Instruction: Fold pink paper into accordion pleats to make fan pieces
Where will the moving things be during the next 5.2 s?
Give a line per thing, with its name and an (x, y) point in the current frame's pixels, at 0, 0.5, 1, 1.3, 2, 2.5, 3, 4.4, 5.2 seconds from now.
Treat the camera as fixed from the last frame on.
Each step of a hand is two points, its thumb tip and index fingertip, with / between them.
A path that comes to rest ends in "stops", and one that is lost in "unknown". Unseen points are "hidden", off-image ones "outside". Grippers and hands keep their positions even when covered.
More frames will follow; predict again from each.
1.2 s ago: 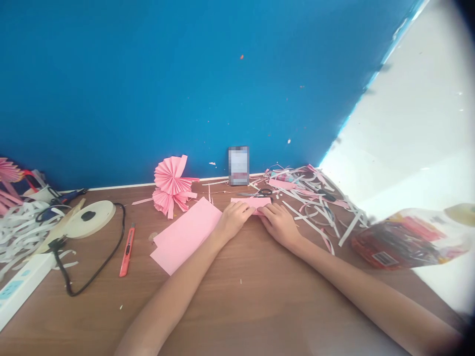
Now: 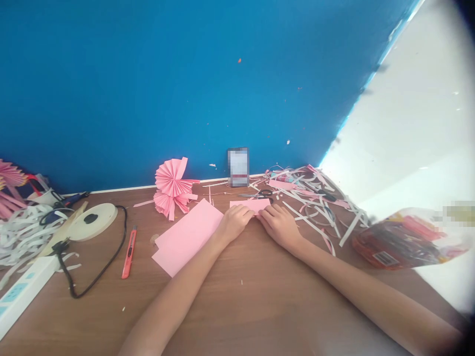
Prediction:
left hand: (253, 216)/(253, 217) (253, 216)/(253, 217) (252, 216)/(256, 214) (251, 216)/(251, 216) (249, 216)/(246, 216) (244, 212)/(248, 212) (246, 210)/(248, 210) (250, 217)/(249, 212) (249, 216)/(249, 209)
right hand: (260, 216)/(263, 217) (261, 216)/(264, 220) (264, 215)/(262, 217) (272, 218)/(262, 214) (267, 219)/(265, 221) (268, 216)/(269, 218) stops

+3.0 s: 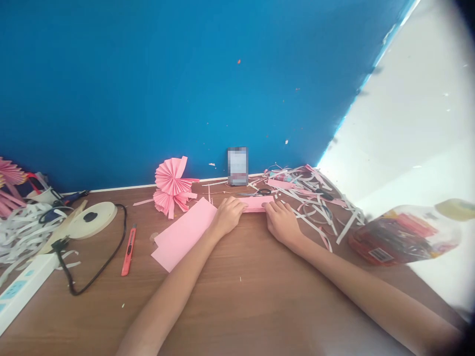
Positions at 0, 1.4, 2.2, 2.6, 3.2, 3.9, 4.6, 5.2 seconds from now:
right hand: (270, 213)/(265, 210) (266, 212)/(261, 210) (268, 212)/(262, 210) (267, 212)/(262, 211) (264, 216)/(254, 212) (261, 219)/(251, 213) (262, 215)/(257, 214) (262, 208)/(264, 210)

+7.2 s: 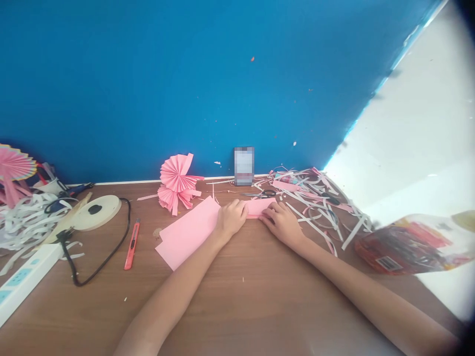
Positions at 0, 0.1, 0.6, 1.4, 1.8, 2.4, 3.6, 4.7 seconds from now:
pleated pink paper: (255, 208) (256, 208) (255, 206) (256, 197) (256, 197) (259, 204) (258, 208) (255, 205)
left hand: (246, 206)/(244, 210) (246, 206)/(244, 212) (260, 223)/(255, 221) (254, 211)/(254, 210) (253, 212)/(253, 214) (248, 209)/(254, 193) (250, 210)/(251, 211) (250, 214)/(254, 213)
right hand: (262, 216)/(265, 215) (263, 215)/(266, 216) (267, 217)/(268, 217) (269, 221)/(256, 207) (267, 221)/(255, 206) (275, 220)/(268, 216) (272, 213)/(268, 212) (267, 216)/(263, 215)

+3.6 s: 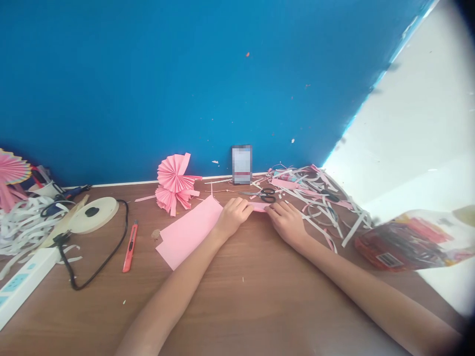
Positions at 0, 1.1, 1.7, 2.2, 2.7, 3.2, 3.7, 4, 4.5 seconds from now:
right hand: (271, 212)/(267, 210) (266, 215)/(261, 214) (267, 211)/(261, 209) (267, 212)/(261, 211) (265, 214)/(260, 214) (267, 218)/(256, 215) (269, 222)/(250, 214) (269, 222)/(255, 216) (267, 218)/(265, 218)

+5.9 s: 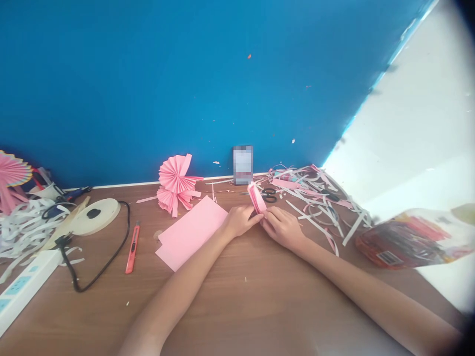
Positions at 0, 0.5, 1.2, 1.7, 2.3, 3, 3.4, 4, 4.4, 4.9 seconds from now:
pleated pink paper: (256, 198) (263, 200) (259, 204) (256, 199) (267, 200) (265, 196) (262, 194) (259, 197) (259, 199) (259, 192)
left hand: (263, 214)/(259, 212) (249, 204)/(258, 192) (249, 206)/(257, 193) (239, 203)/(240, 192) (257, 208)/(251, 207) (247, 201)/(250, 206) (243, 200)/(246, 202) (248, 199)/(248, 195) (244, 196)/(242, 196) (236, 191)/(231, 192)
right hand: (266, 219)/(262, 217) (276, 215)/(273, 208) (272, 209)/(266, 207) (277, 208)/(268, 203) (286, 205)/(283, 193) (283, 205)/(280, 193) (277, 204)/(276, 192) (280, 199)/(274, 196) (280, 201)/(273, 198) (270, 210)/(266, 203)

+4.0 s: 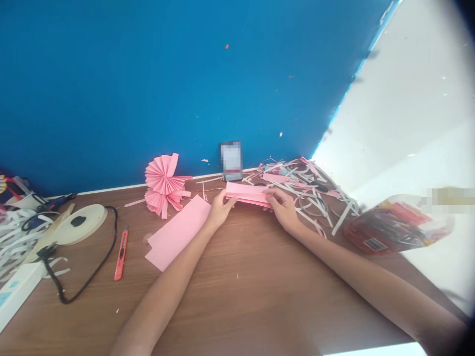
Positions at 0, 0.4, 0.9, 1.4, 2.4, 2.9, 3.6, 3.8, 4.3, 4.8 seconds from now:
pleated pink paper: (249, 194) (249, 195) (248, 188) (247, 188) (249, 184) (248, 186) (245, 191) (246, 191) (252, 191) (252, 192)
left hand: (238, 196)/(238, 192) (234, 193)/(232, 193) (225, 189)/(221, 190) (223, 189)/(220, 189) (232, 194)/(230, 196) (232, 196)/(229, 189) (232, 195)/(228, 185) (232, 195)/(231, 186) (235, 197)/(234, 193) (234, 197)/(238, 194)
right hand: (269, 195)/(264, 192) (269, 196)/(262, 193) (259, 206)/(255, 199) (255, 212)/(253, 205) (261, 201)/(262, 195) (264, 197)/(266, 191) (258, 206)/(256, 199) (257, 207)/(256, 204) (264, 207)/(263, 210) (267, 207)/(265, 210)

